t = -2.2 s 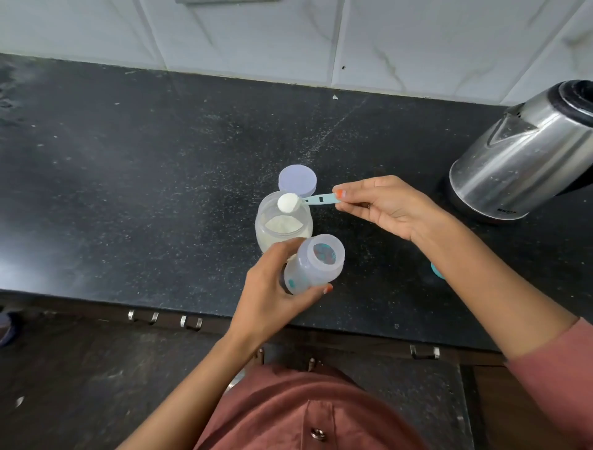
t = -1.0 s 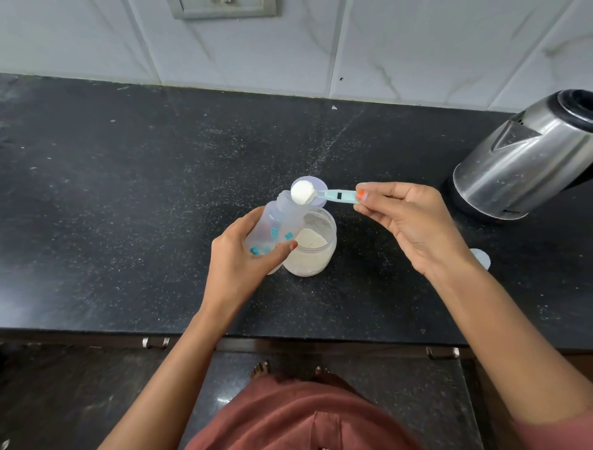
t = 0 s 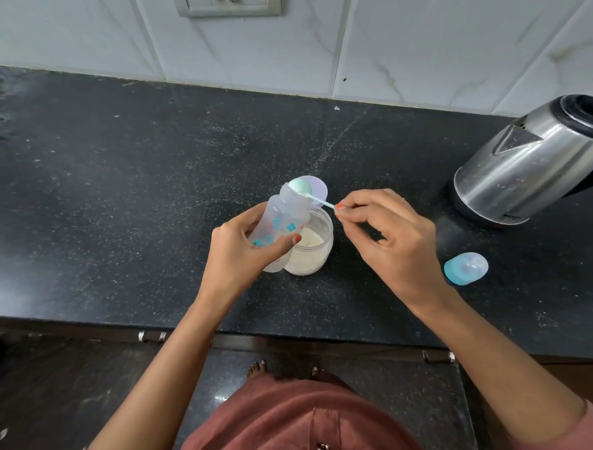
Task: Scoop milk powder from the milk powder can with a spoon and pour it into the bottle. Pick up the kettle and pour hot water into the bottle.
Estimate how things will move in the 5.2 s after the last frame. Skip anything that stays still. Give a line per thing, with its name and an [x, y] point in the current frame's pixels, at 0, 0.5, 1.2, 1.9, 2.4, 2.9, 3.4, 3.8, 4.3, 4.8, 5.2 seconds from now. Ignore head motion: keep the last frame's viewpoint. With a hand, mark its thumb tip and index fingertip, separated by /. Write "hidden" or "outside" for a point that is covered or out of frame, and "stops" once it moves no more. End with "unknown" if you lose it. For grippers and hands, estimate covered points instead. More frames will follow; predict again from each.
translucent baby bottle: [282, 223] [281, 223] [281, 222] [279, 226] [254, 241] [247, 238] [271, 182] [390, 166] [469, 169] [472, 159] [458, 157]
light blue measuring scoop: [313, 197] [314, 197] [315, 197] [323, 197] [308, 232] [307, 238] stops
left hand: [300, 237]/[292, 202] [300, 236]/[291, 202] [300, 235]/[292, 203] [295, 242]/[285, 207] [278, 261]/[253, 222] [268, 260]/[246, 220] [291, 206]/[267, 163] [415, 190]/[383, 147] [489, 186]/[463, 151] [491, 174]/[464, 144] [475, 172]/[448, 143]
right hand: [344, 209]/[343, 210] [345, 211]/[343, 213] [344, 213]/[343, 214] [354, 207]/[353, 199] [330, 228]/[326, 224] [313, 222]/[312, 219] [346, 216]/[347, 211] [436, 201]/[444, 193] outside outside outside

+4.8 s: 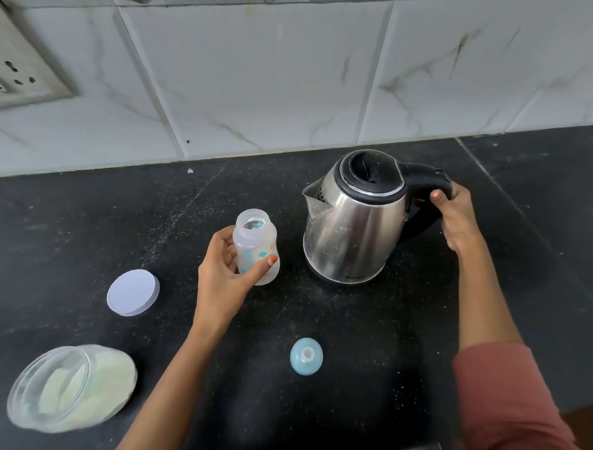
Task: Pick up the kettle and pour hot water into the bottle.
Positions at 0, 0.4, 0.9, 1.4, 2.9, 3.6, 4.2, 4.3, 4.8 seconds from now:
translucent baby bottle: [256, 247] [241, 247] [223, 270] [205, 289] [215, 287] [218, 287] stops
steel electric kettle: [359, 218] [354, 218] [328, 234] [292, 255] [290, 253] [295, 252] [292, 249] stops
left hand: [276, 263]/[248, 229] [260, 263]/[231, 231] [242, 285]/[215, 251] [223, 304]/[201, 271] [223, 305]/[209, 265] [226, 305]/[212, 265] [229, 305]/[215, 266] stops
right hand: [432, 182]/[417, 177] [433, 182]/[419, 182] [389, 192]/[384, 181] [314, 212]/[319, 184] [264, 231]/[292, 200] [269, 233]/[286, 198] [265, 230]/[286, 197] [262, 230]/[286, 197] [259, 231]/[283, 197]

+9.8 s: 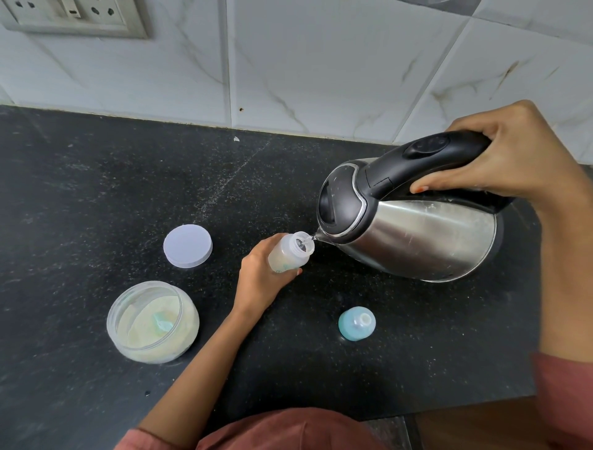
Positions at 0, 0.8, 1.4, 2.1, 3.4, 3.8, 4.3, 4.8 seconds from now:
steel electric kettle: [406, 214] [405, 214] [406, 212] [406, 212] [407, 224] [434, 211] [436, 200] [430, 199]
left hand: [299, 271]/[289, 234] [300, 273]/[289, 237] [299, 273]/[288, 237] [300, 272]/[288, 235] [302, 268]/[289, 233] [310, 266]/[299, 232] [312, 269]/[300, 235] [312, 273]/[298, 240]
right hand: [415, 190]/[428, 162] [411, 193]/[429, 163] [414, 188]/[428, 161] [407, 192]/[430, 160] [462, 185]/[458, 168] [525, 171]/[509, 164] [527, 162]/[504, 163] [516, 165]/[494, 168]

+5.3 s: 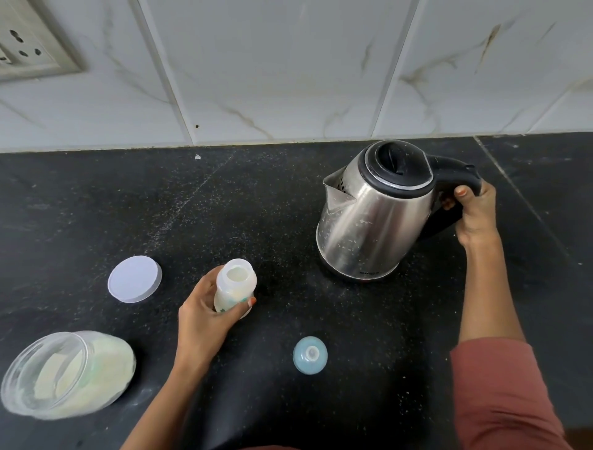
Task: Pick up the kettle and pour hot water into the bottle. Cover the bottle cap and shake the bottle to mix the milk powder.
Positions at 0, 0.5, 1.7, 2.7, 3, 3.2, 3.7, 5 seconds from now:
translucent baby bottle: [234, 288] [226, 303] [228, 360] [232, 363] stops
blue bottle cap with clear cover: [310, 355] [310, 355] [298, 348] [223, 352] [223, 351] [226, 350] [230, 347] [224, 352]
left hand: [255, 304]/[235, 269] [249, 320]/[225, 283] [247, 379]/[228, 336] [244, 384]/[230, 337] stops
right hand: [467, 173]/[448, 170] [446, 194]/[463, 172] [279, 367]/[292, 316] [200, 394]/[228, 306] [208, 376]/[224, 328] [194, 377]/[231, 325] [202, 374]/[235, 325] [207, 382]/[219, 321]

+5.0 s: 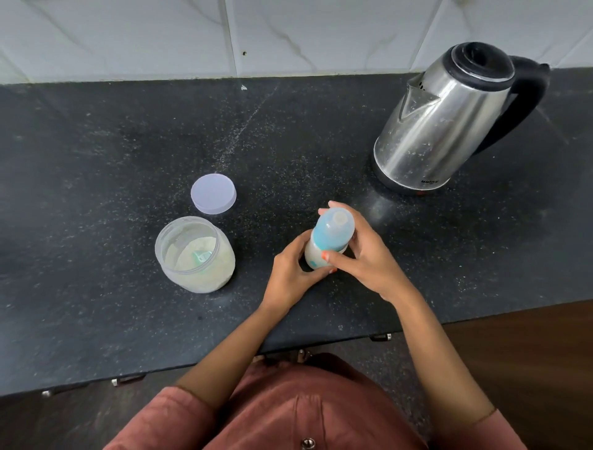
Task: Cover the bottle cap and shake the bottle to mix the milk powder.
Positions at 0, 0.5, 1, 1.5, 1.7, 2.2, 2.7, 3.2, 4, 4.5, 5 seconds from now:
translucent baby bottle: [322, 252] [323, 251] [324, 252] [323, 252] [323, 252] [324, 251] [349, 235] [344, 258] [365, 238] [359, 237] [341, 267]
blue bottle cap with clear cover: [334, 229] [333, 230] [333, 230] [332, 229] [332, 229] [331, 228] [380, 201] [372, 214] [403, 195] [400, 200] [362, 211]
left hand: [335, 266]/[321, 230] [333, 267]/[321, 231] [335, 268]/[322, 230] [335, 267]/[322, 229] [336, 264]/[323, 229] [333, 264]/[321, 227] [319, 265]/[307, 221] [297, 229]/[289, 205] stops
right hand: [318, 255]/[325, 206] [312, 258]/[324, 206] [317, 255]/[328, 212] [318, 253]/[323, 214] [312, 250]/[327, 214] [309, 249]/[333, 212] [342, 231]/[353, 215] [348, 244]/[342, 232] [378, 224]/[369, 213] [363, 225]/[363, 216] [340, 260]/[338, 238]

